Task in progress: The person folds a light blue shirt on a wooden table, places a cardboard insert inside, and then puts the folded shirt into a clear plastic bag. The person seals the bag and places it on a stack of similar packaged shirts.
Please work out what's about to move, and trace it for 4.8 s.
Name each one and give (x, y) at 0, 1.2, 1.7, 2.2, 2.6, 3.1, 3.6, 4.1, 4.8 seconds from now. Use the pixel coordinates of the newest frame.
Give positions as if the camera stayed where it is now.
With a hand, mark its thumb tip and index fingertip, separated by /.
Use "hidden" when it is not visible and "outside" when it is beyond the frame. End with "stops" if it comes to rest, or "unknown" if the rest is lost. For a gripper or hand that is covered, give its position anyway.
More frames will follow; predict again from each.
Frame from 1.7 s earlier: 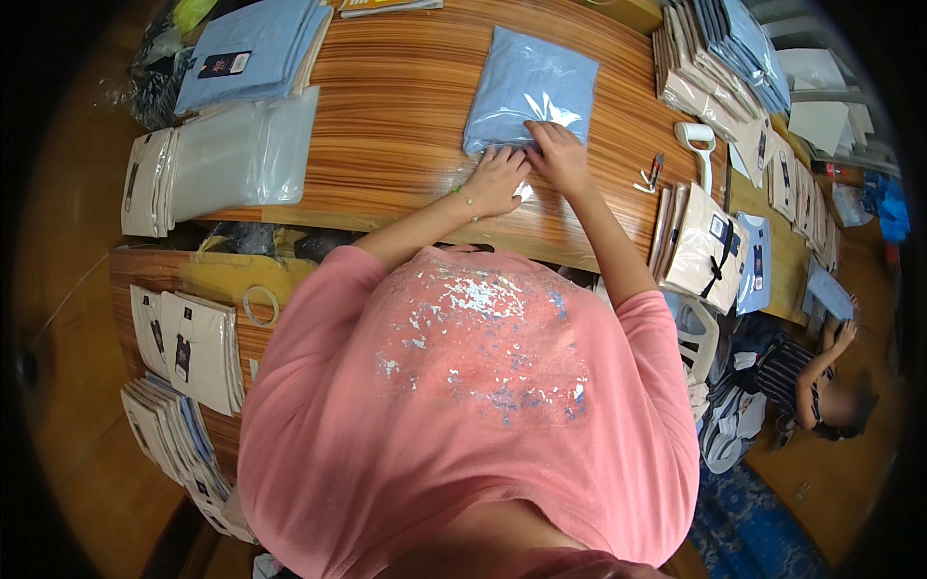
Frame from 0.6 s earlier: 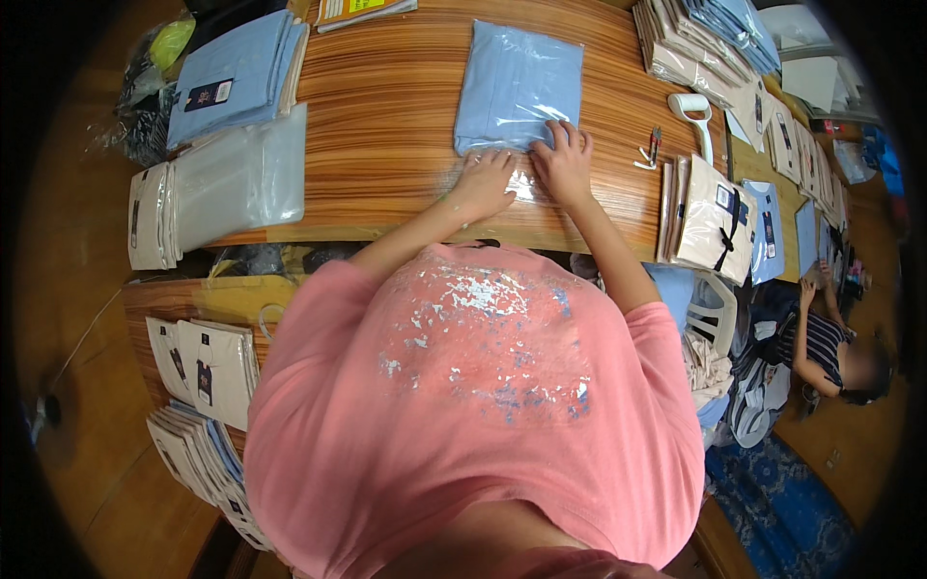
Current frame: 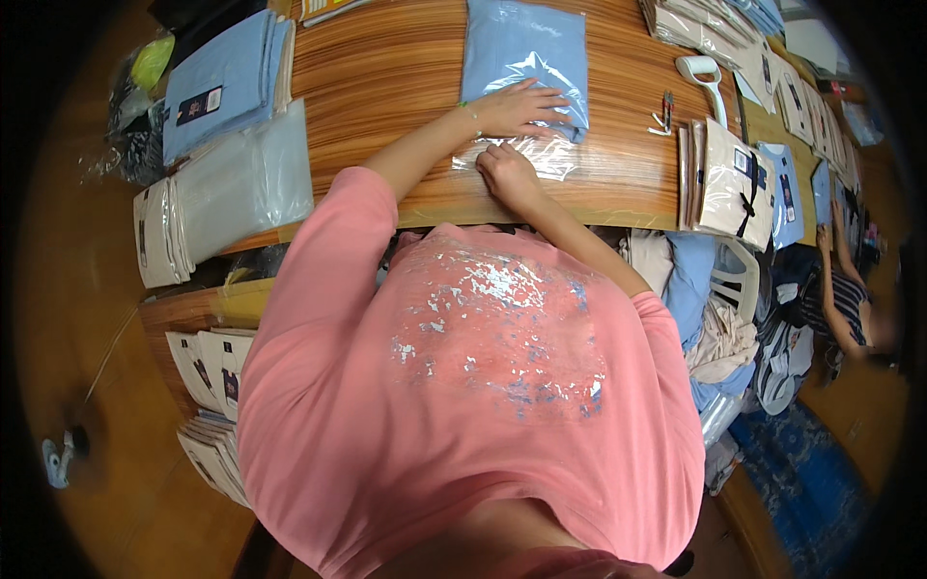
left hand: (546, 134)/(571, 120) (535, 145)/(561, 125) (536, 145)/(555, 124) (535, 147)/(558, 126) (536, 147)/(558, 126) (534, 149)/(559, 129) (572, 164)/(591, 156) stops
right hand: (489, 170)/(483, 161) (526, 178)/(525, 165) (538, 188)/(538, 180) (538, 193)/(535, 183) (538, 198)/(534, 186) (565, 198)/(561, 175) (564, 198)/(565, 194) (568, 204)/(564, 192) (574, 229)/(568, 209)

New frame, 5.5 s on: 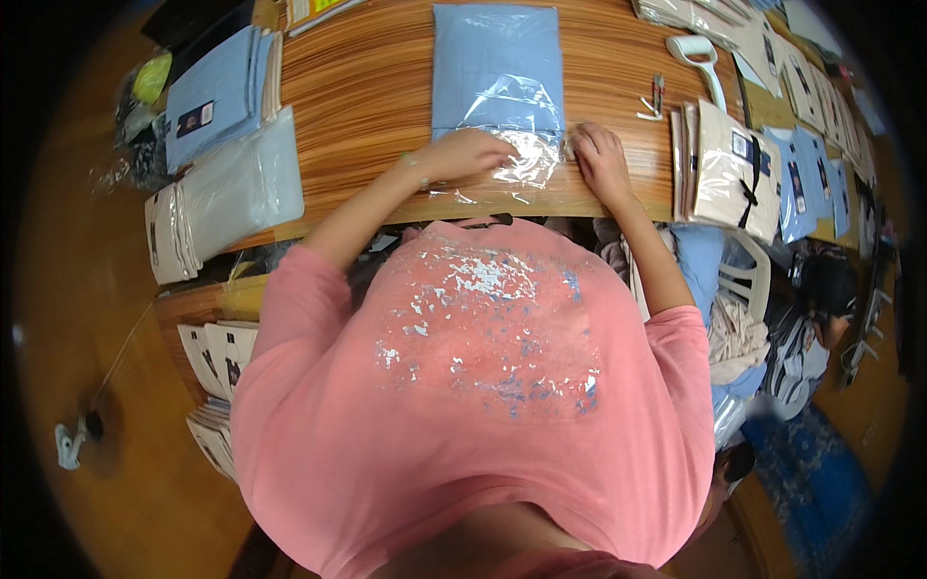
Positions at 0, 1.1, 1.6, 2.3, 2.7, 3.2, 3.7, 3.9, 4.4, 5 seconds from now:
light blue shirt in clear plastic bag: (498, 75) (494, 66) (497, 63) (501, 59) stops
left hand: (501, 160)/(510, 153) (438, 116)/(437, 118) (434, 83)/(438, 91) (445, 53)/(445, 56) (446, 53)/(441, 59) (459, 57)/(440, 50) (455, 58)/(452, 56) (450, 63)/(452, 56) (449, 71)/(448, 53) (473, 87)/(449, 61)
right hand: (583, 152)/(575, 137) (561, 111)/(565, 116) (559, 83)/(558, 87) (562, 71)/(556, 76) (560, 67)/(558, 74) (553, 73)/(562, 70) (554, 71)/(553, 60) (550, 72)/(548, 63) (555, 81)/(558, 61) (519, 101)/(550, 68)

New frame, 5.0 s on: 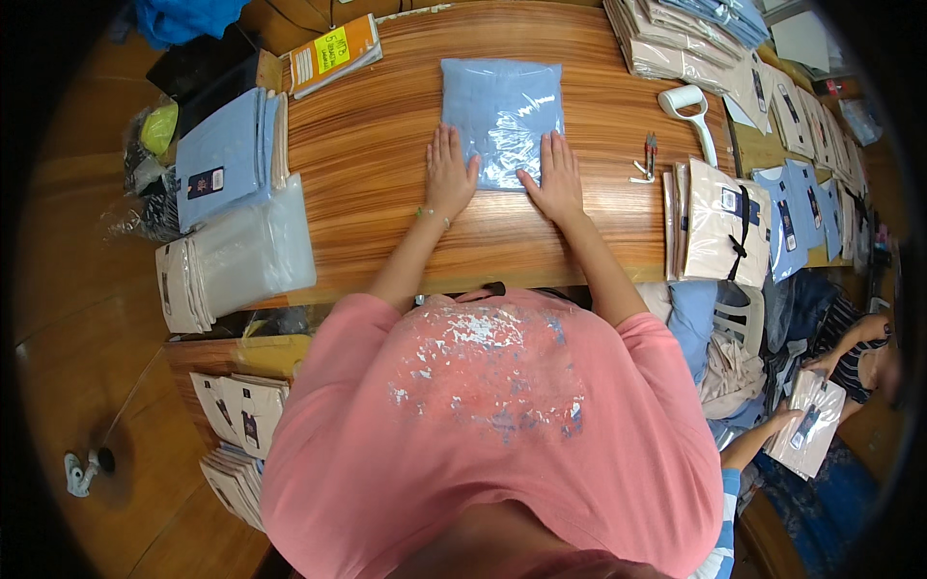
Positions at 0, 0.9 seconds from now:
light blue shirt in clear plastic bag: (503, 123) (525, 96)
left hand: (476, 157)/(452, 130) (464, 91)/(437, 63)
right hand: (520, 171)/(548, 135) (614, 89)/(609, 72)

